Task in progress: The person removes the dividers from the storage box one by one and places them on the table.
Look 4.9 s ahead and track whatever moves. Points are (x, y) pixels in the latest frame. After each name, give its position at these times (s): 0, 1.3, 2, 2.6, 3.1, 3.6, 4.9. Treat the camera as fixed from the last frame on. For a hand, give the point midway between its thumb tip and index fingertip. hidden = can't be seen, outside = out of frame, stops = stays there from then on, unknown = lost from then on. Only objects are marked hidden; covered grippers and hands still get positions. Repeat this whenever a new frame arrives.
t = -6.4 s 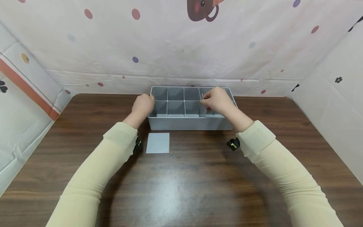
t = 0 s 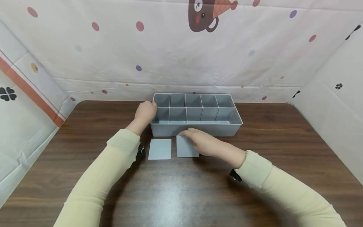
right hand: (187, 139) (183, 144) (184, 148) (184, 117) (187, 114) (186, 117) (188, 118)

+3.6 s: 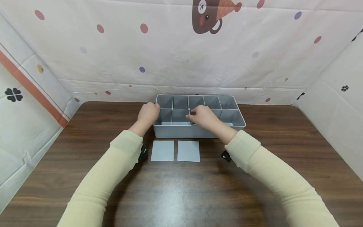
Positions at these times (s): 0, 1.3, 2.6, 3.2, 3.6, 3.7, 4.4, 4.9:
right hand: (189, 119) (191, 119) (190, 117) (188, 115) (187, 114) (187, 113) (190, 114) (192, 111)

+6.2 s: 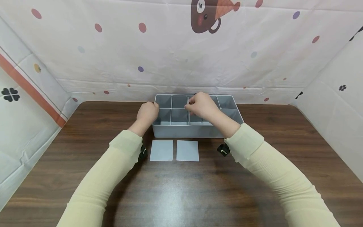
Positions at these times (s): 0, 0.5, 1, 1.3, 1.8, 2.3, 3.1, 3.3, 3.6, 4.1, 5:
gray square plastic divider: (188, 113) (188, 112) (188, 111) (188, 111) (189, 111) (188, 111) (188, 110) (183, 109) (182, 109) (183, 112) (208, 141)
right hand: (192, 108) (189, 108) (192, 107) (192, 107) (192, 106) (193, 106) (190, 105) (186, 99) (185, 98) (184, 101) (206, 133)

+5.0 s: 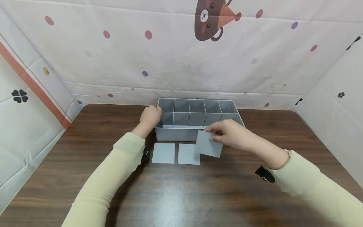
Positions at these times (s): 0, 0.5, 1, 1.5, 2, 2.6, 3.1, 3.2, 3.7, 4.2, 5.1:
gray square plastic divider: (209, 144) (215, 156) (214, 153) (213, 153) stops
right hand: (208, 136) (215, 148) (212, 150) (210, 150) (209, 152) (201, 139) (182, 119) (179, 118) (172, 123) (176, 123) (173, 119)

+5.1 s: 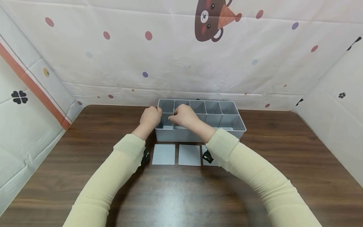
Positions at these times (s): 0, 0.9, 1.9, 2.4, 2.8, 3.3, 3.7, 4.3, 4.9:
gray square plastic divider: (174, 120) (173, 117) (173, 115) (174, 114) (174, 113) (174, 113) (173, 115) (182, 110) (207, 117)
right hand: (173, 120) (176, 115) (176, 111) (177, 109) (176, 108) (180, 110) (176, 108) (185, 100) (212, 108)

